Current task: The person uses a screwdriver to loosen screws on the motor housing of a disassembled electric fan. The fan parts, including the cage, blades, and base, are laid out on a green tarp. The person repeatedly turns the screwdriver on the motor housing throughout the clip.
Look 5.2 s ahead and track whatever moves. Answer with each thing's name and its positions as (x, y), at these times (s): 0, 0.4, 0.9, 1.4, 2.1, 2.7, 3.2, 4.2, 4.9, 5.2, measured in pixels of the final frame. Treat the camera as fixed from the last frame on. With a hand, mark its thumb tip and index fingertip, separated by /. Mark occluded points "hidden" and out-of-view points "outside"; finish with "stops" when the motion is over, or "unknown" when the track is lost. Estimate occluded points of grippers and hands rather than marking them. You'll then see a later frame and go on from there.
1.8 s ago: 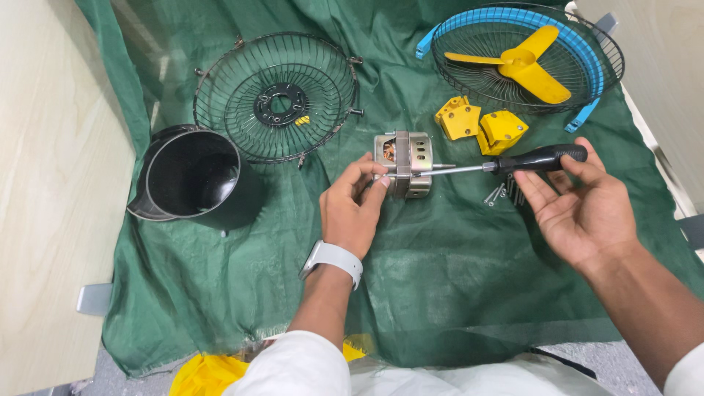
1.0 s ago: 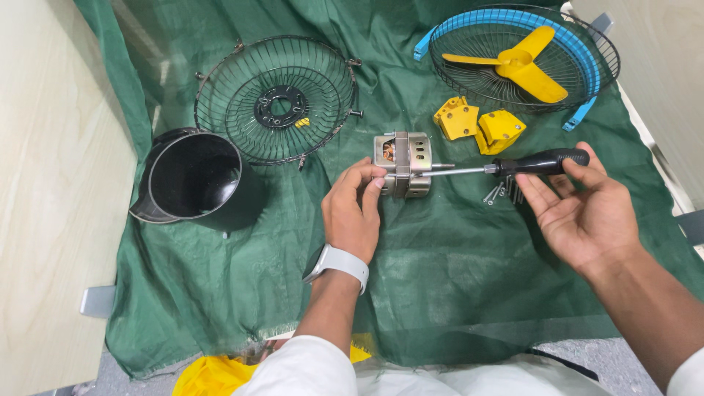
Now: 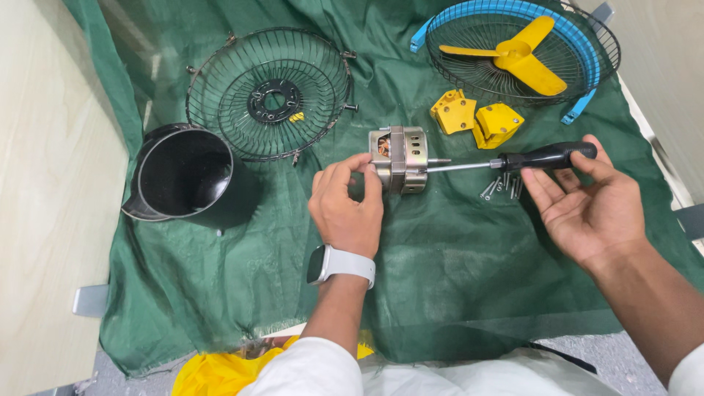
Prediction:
black-handled screwdriver: (514, 161) (520, 163) (534, 166) (548, 169) (560, 172) (600, 172) (641, 173) (645, 173) (637, 171) (621, 175)
long silver screw: (411, 172) (411, 172) (411, 172) (448, 173) (455, 174) (484, 164) (530, 162) (530, 168) (530, 177) (530, 181)
left hand: (370, 171)/(367, 158) (408, 197)/(401, 193) (452, 201)/(447, 192) (449, 196)/(452, 184) (455, 184)/(455, 173) (480, 173)/(482, 167) (524, 173)/(522, 181) (533, 175)/(529, 187) (535, 166)/(531, 183) (504, 184)/(500, 198)
right hand: (573, 157)/(587, 137) (581, 158)/(596, 139) (598, 162)/(610, 143) (614, 165)/(627, 148) (631, 170)/(642, 154) (676, 178)/(688, 159) outside outside outside outside/(670, 173)

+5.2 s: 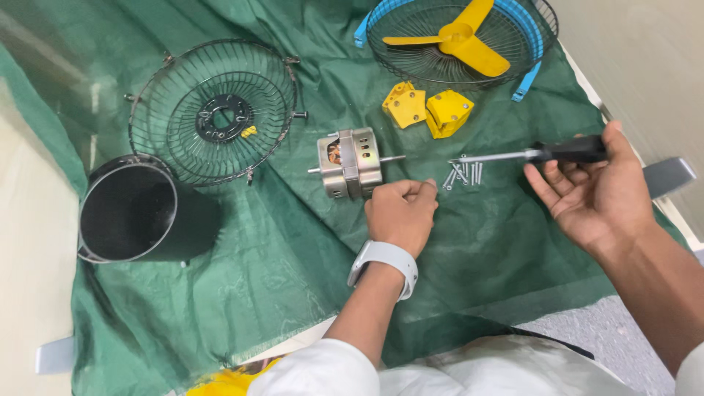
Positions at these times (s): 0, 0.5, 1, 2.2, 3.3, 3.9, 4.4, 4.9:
black-handled screwdriver: (539, 153) (481, 173) (410, 192) (396, 193) (406, 187) (431, 144) (426, 148) (422, 154)
silver metal fan motor: (350, 164) (350, 164) (339, 172) (340, 166) (334, 167) (325, 169) stops
left hand: (432, 179)/(433, 192) (335, 209)/(350, 227) (295, 147)/(307, 190) (302, 154)/(307, 172) (313, 186)/(281, 146) (315, 191)/(296, 145) (314, 194)/(300, 147) (315, 193)/(301, 149)
right hand: (613, 123)/(579, 145) (476, 130)/(479, 140) (387, 153)/(388, 160) (383, 157)/(379, 158) (415, 120)/(411, 140) (482, 104)/(462, 121) (475, 116)/(453, 132) (469, 120)/(447, 139)

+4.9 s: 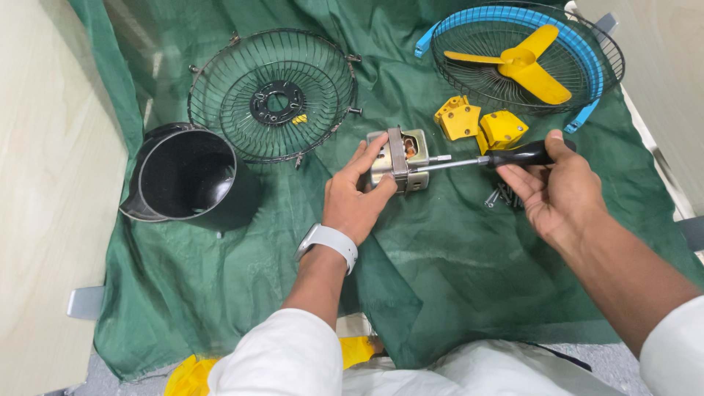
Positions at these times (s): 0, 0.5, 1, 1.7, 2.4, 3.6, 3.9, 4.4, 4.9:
right hand: (558, 131)/(527, 149) (552, 138)/(548, 149) (553, 142)/(548, 149) (557, 156)/(563, 139) (560, 157)/(562, 142) (559, 157)/(558, 136) (555, 156)/(562, 138) (556, 148)/(559, 134) (558, 149)/(562, 137)

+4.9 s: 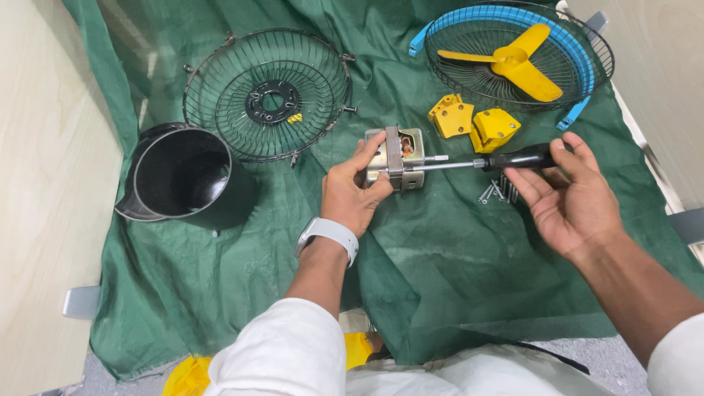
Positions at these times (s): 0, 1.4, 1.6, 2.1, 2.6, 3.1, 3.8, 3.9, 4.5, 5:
right hand: (558, 144)/(562, 133) (555, 155)/(566, 131) (558, 155)/(563, 135) (557, 158)/(564, 132) (557, 160)/(563, 134) (555, 160)/(564, 136) (557, 157)/(564, 134) (557, 152)/(565, 132) (556, 153)/(565, 137) (560, 148)/(566, 133)

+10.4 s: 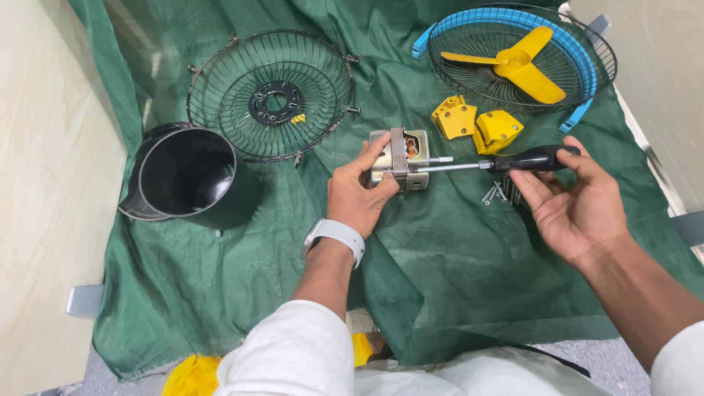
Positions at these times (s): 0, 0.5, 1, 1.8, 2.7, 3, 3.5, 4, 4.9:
right hand: (564, 156)/(566, 139) (561, 159)/(565, 129) (563, 149)/(563, 139) (564, 148)/(570, 130) (565, 155)/(573, 128) (564, 148)/(574, 131) (565, 157)/(568, 134) (562, 156)/(567, 132) (568, 138)/(572, 130)

